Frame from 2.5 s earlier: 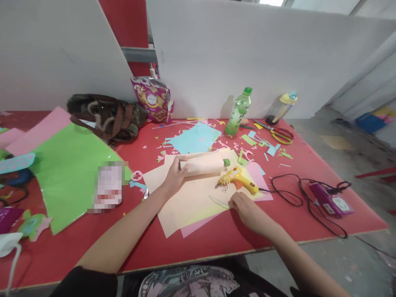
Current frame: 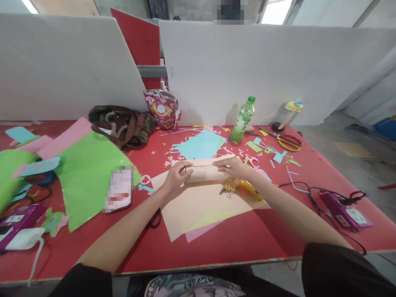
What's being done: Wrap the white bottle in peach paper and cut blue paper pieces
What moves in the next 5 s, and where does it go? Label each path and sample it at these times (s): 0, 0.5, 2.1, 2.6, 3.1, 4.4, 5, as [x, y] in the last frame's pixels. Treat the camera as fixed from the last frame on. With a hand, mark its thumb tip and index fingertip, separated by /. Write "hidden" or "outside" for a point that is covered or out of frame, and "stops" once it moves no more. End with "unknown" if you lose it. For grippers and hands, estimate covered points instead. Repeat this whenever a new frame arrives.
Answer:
yellow hot glue gun: [242, 186] [242, 186] [242, 186] [239, 183] [256, 169] [208, 184] [206, 184]
left hand: [192, 170]/[193, 166] [193, 174]/[191, 165] [196, 184]/[196, 168] [196, 185]/[197, 169] [196, 187]/[197, 169] [197, 189]/[199, 170] [199, 190]/[198, 170]
right hand: [218, 168]/[212, 166] [219, 167]/[215, 165] [223, 170]/[221, 159] [251, 192]/[251, 191] [253, 185]/[251, 184] [219, 190]/[213, 185] [221, 189]/[215, 186]

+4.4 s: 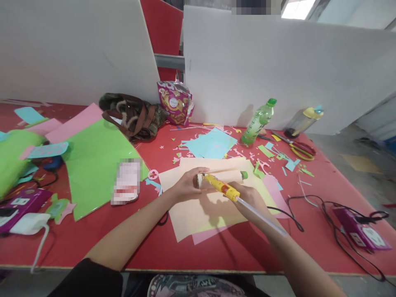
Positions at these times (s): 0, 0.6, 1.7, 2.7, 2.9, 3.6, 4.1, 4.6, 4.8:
yellow hot glue gun: [223, 188] [220, 188] [222, 184] [237, 182] [240, 182] [252, 179] [260, 179] [271, 176] [270, 173]
right hand: [230, 194]/[223, 188] [232, 193]/[226, 190] [235, 187]/[233, 188] [241, 190]/[245, 191] [244, 190]/[247, 190] [252, 188]/[256, 187] [259, 188]/[264, 190] [269, 184]/[273, 185] [270, 182]/[274, 176]

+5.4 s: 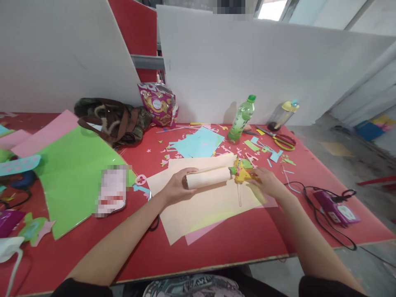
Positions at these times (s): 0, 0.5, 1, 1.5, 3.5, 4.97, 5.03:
black-handled scissors: [153, 224] [153, 224] [150, 224] [163, 237] [217, 206] stops
left hand: [195, 189]/[198, 171] [195, 189]/[197, 170] [195, 189]/[197, 171] [195, 190]/[192, 174] [196, 191]/[193, 171] [195, 191]/[190, 175] [195, 191]/[190, 175]
right hand: [249, 178]/[249, 175] [180, 231]/[177, 226] [149, 247]/[149, 223] [166, 248]/[171, 243] [231, 163]/[227, 164] unknown

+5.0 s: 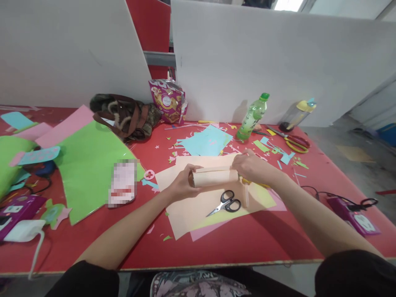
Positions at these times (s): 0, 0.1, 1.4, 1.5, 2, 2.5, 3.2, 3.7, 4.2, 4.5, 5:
white bottle with green cap wrapped in peach paper: [215, 177] [216, 177] [215, 177] [215, 177] [215, 177] [215, 176] [216, 176] [215, 177] [214, 176] [211, 170] [220, 167]
left hand: [202, 190]/[198, 173] [201, 190]/[197, 173] [202, 189]/[196, 173] [202, 189]/[196, 173] [203, 189]/[196, 173] [203, 189]/[196, 173] [203, 190]/[201, 169] [204, 190]/[199, 170] [203, 190]/[198, 172] [199, 179]/[186, 168] [191, 188]/[190, 160]

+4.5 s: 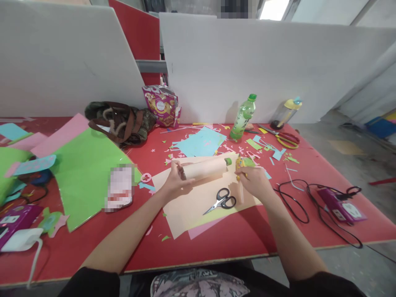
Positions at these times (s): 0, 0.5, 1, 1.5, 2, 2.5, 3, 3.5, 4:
white bottle with green cap wrapped in peach paper: [206, 169] [214, 165] [207, 167] [207, 168] [192, 147] [184, 150] stops
black-handled scissors: [221, 201] [221, 201] [221, 201] [221, 201] [221, 201] [220, 202] [223, 203] [226, 178] [221, 176]
left hand: [194, 178]/[181, 168] [186, 186]/[185, 160] [200, 174]/[194, 149] [215, 161]/[205, 139] [212, 166]/[227, 165] [205, 169]/[212, 168] [188, 170]/[189, 157] [181, 181]/[175, 167] [181, 182]/[171, 172]
right hand: [241, 174]/[234, 176] [216, 161]/[216, 149] [201, 177]/[207, 157] [210, 178]/[218, 154] [218, 176]/[225, 159] [223, 190]/[221, 191] [230, 204]/[224, 203] [227, 183]/[230, 185] [225, 181]/[223, 183]

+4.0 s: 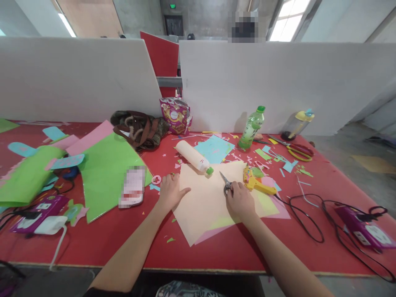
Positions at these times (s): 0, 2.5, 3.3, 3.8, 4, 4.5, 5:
yellow hot glue gun: [256, 182] [264, 153] stops
left hand: [188, 187]/[179, 176] [189, 185]/[183, 179] [189, 180]/[189, 181] [197, 189]/[198, 183] [200, 192]/[199, 186] [204, 188]/[204, 188] [206, 191]/[208, 188]
right hand: [231, 189]/[229, 191] [264, 159]/[264, 160] [233, 180]/[226, 184] [214, 205]/[209, 190] [212, 210]/[205, 194] [211, 197]/[215, 185] [214, 199]/[216, 187]

